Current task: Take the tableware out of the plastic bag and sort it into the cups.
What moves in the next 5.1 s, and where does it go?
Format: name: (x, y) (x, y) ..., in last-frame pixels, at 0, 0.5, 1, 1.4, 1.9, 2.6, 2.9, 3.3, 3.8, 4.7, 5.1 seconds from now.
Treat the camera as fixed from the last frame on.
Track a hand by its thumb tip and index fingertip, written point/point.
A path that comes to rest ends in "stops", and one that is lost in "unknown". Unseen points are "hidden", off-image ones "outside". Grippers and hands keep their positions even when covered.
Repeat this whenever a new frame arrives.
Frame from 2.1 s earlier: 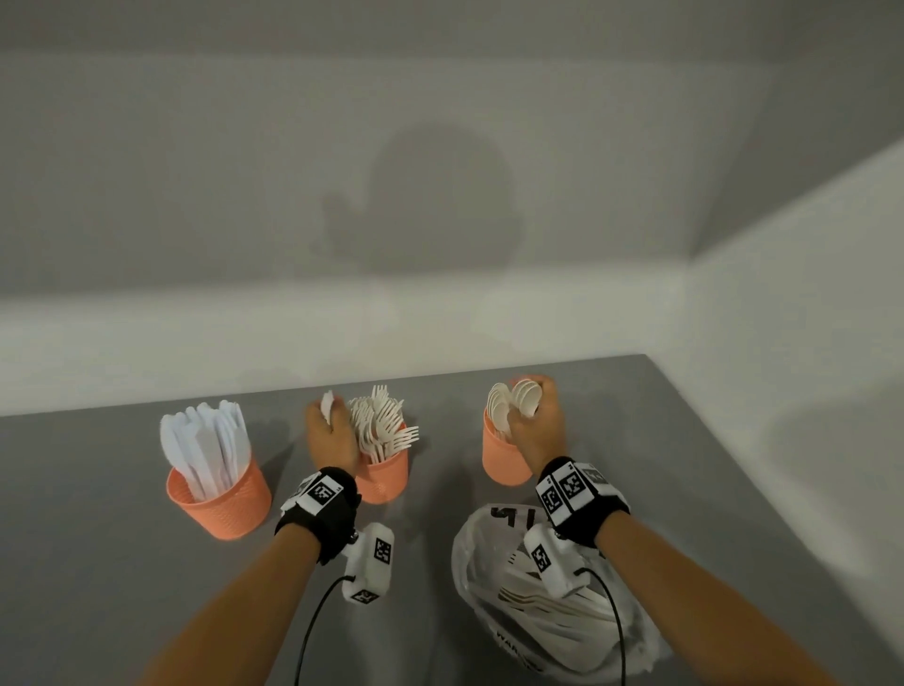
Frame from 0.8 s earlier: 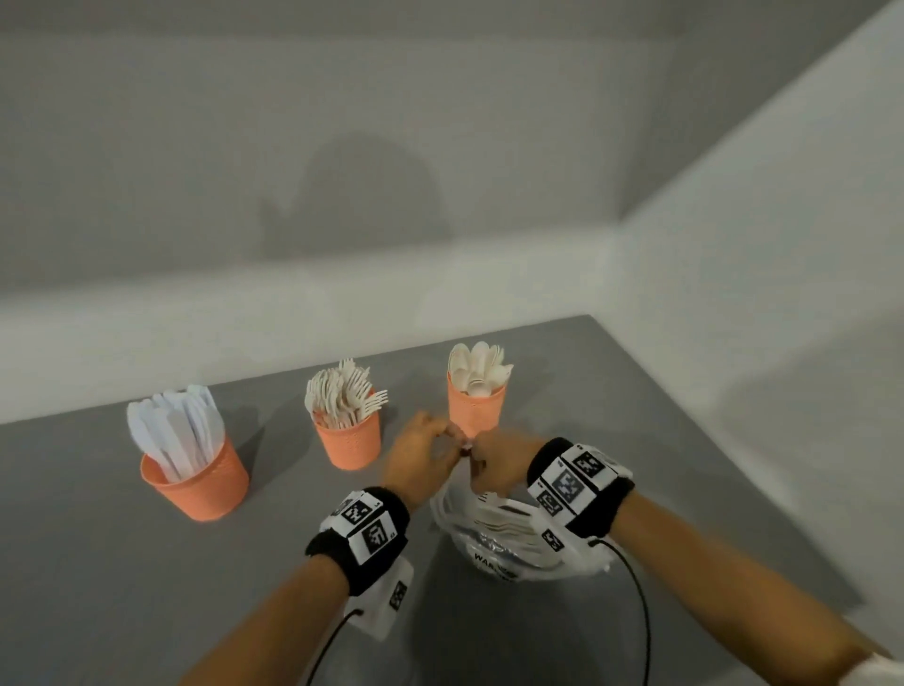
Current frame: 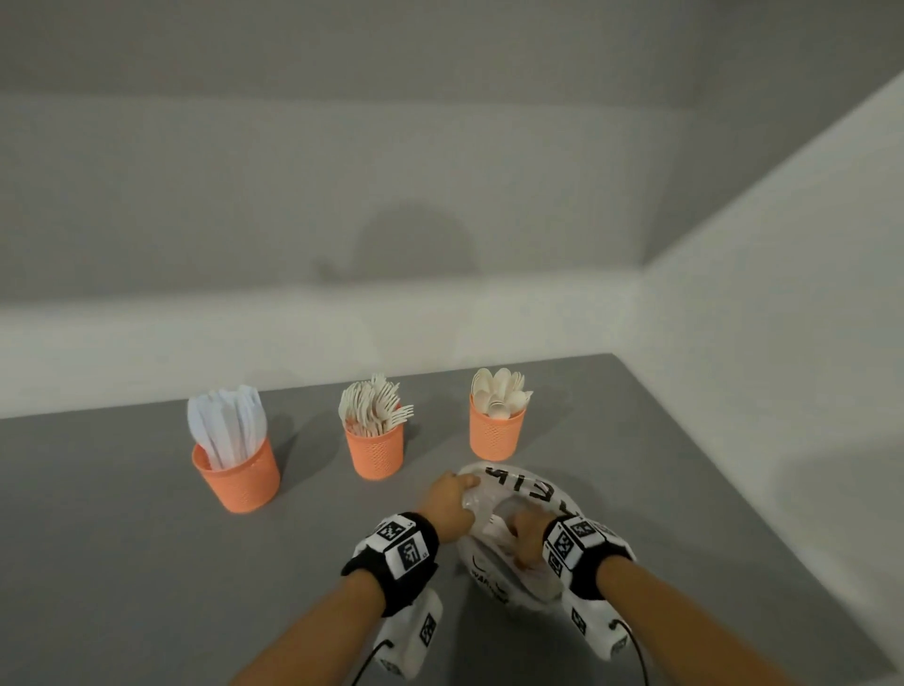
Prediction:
clear plastic bag with black lettering: (517, 537) (518, 527) (513, 525) (536, 539) (567, 520) stops
bunch of white plastic cutlery, mostly spoons: (500, 537) (498, 535) (506, 543) (559, 455) (449, 429) (378, 450) (375, 449) (370, 467) (410, 453) (406, 440) (406, 443)
left hand: (465, 509)/(474, 475) (460, 498)/(468, 468) (454, 506)/(463, 479) (478, 509)/(477, 468) (398, 458)/(442, 479) (398, 506)/(404, 471) (403, 491)/(406, 475) (417, 482)/(408, 504) (366, 403)/(371, 406) (372, 390)/(367, 404) (346, 390)/(353, 398)
right hand: (515, 563)/(507, 539) (511, 553)/(513, 535) (507, 565)/(501, 542) (529, 455)/(536, 462) (428, 423)/(421, 408) (357, 450)/(358, 457) (355, 456)/(351, 458) (352, 462)/(337, 477) (385, 457)/(377, 454) (381, 438)/(378, 450) (381, 448)/(369, 454)

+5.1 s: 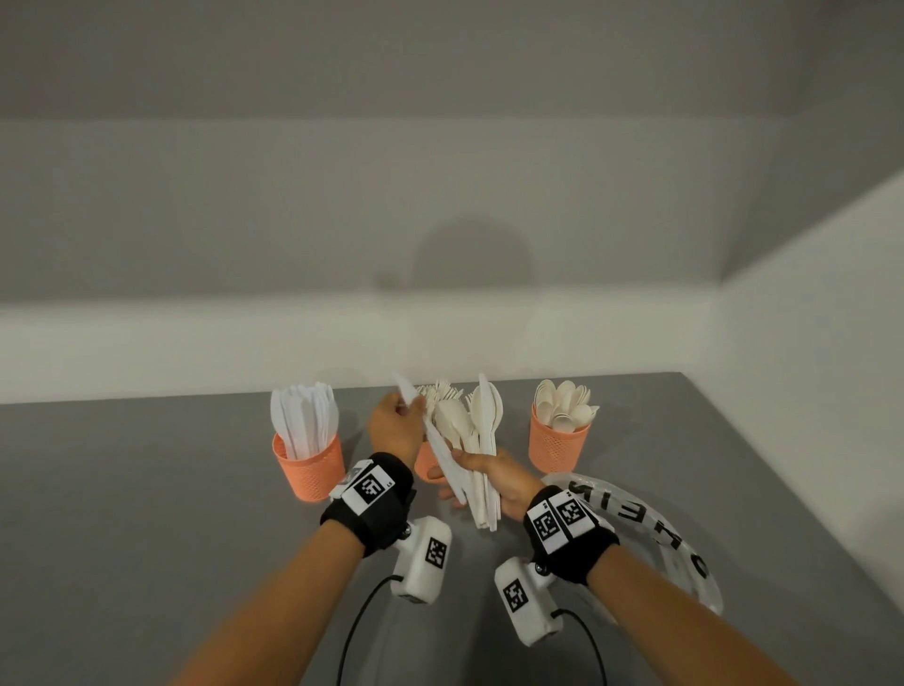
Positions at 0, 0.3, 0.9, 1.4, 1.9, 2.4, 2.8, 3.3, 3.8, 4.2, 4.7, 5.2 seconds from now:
bunch of white plastic cutlery, mostly spoons: (480, 448) (484, 441) (491, 436) (472, 444) (472, 434) (474, 435) (474, 439) (456, 448) (494, 428) (496, 440) (485, 446) (481, 446)
few white plastic knives: (431, 436) (405, 367) (421, 390) (375, 460) (240, 367) (296, 407) (286, 417) (270, 433) stops
left hand: (417, 393)/(423, 401) (426, 353)/(423, 353) (446, 365)/(443, 374) (377, 411)/(390, 432) (252, 341)/(268, 377) (300, 389)/(301, 388) (314, 387)/(296, 361) (468, 423)/(473, 427) (491, 391)/(472, 385) (481, 395)/(471, 403) (466, 407)/(474, 421) (426, 372)/(437, 388)
right hand: (448, 452)/(437, 456) (461, 452)/(451, 442) (461, 419)/(472, 445) (444, 432)/(441, 448) (449, 416)/(431, 414) (451, 417)/(433, 415) (453, 417)/(434, 414) (425, 457)/(432, 465) (477, 432)/(469, 439) (473, 437)/(471, 452) (469, 434)/(463, 437) (469, 443)/(464, 446)

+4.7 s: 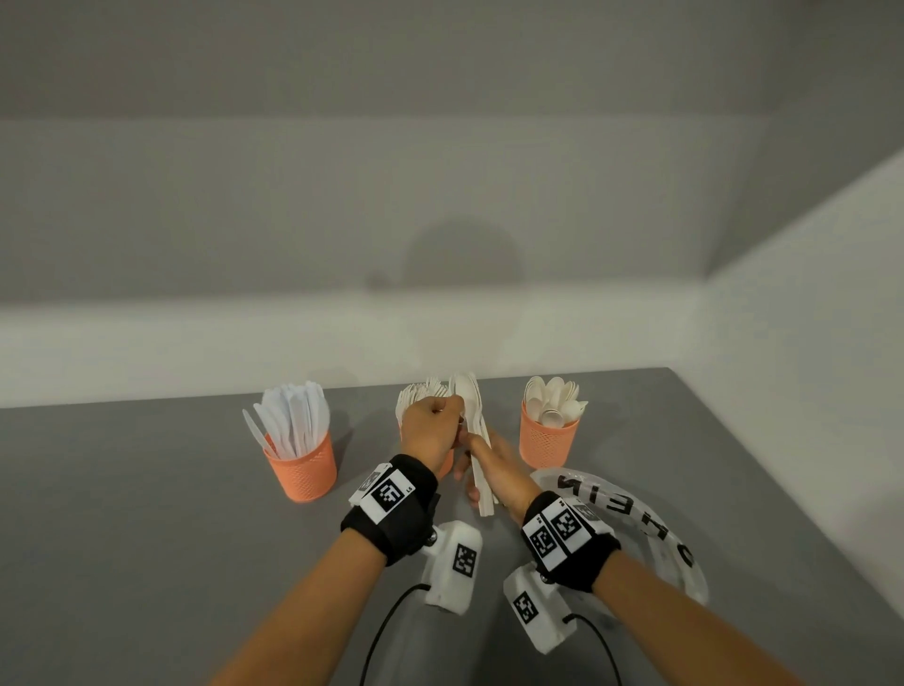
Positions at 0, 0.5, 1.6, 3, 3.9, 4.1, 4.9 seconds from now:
bunch of white plastic cutlery, mostly spoons: (475, 441) (470, 442) (478, 441) (480, 463) (469, 444) (483, 459) (497, 412)
few white plastic forks: hidden (435, 405) (422, 441) (413, 447) (414, 443) (418, 443) (464, 385)
left hand: (456, 403)/(463, 416) (415, 369)/(426, 385) (435, 375)/(443, 401) (450, 419)/(441, 440) (447, 418)/(443, 440) (444, 417)/(443, 437) (496, 388)/(478, 356)
right hand: (459, 430)/(453, 433) (458, 439)/(454, 442) (470, 419)/(453, 432) (462, 446)/(440, 462) (463, 447)/(457, 421) (471, 437)/(448, 463) (478, 430)/(480, 385)

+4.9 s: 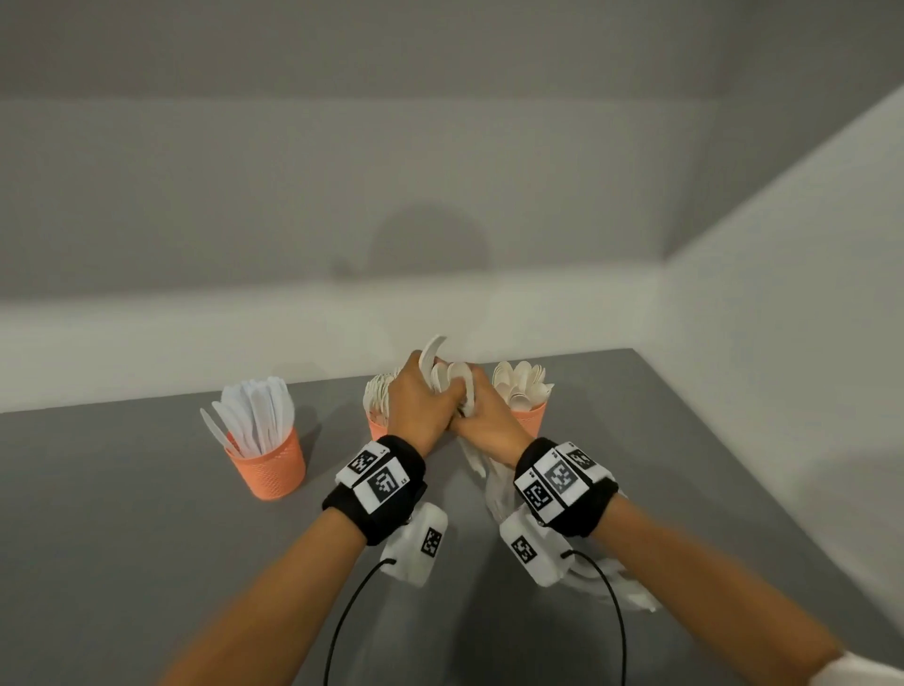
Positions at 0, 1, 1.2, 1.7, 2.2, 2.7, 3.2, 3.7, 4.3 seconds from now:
bunch of white plastic cutlery, mostly spoons: (463, 399) (561, 337) (561, 342) (537, 355) (521, 363) hidden hidden hidden hidden
few white plastic forks: (429, 373) (336, 371) (343, 372) (366, 386) (384, 391) hidden hidden hidden hidden
left hand: (461, 375)/(442, 343) (332, 346)/(362, 365) (341, 350)/(372, 363) (363, 362)/(383, 385) (391, 380)/(374, 363) (424, 366)/(393, 351) (434, 390)/(403, 363) (444, 384)/(406, 353) (402, 397)/(405, 409)
right hand: (445, 417)/(446, 373) (547, 310)/(551, 325) (546, 316)/(547, 331) (518, 335)/(521, 351) (498, 357)/(508, 347) (505, 359)/(510, 326) (494, 378)/(504, 353) (483, 378)/(507, 342) (518, 434)/(524, 376)

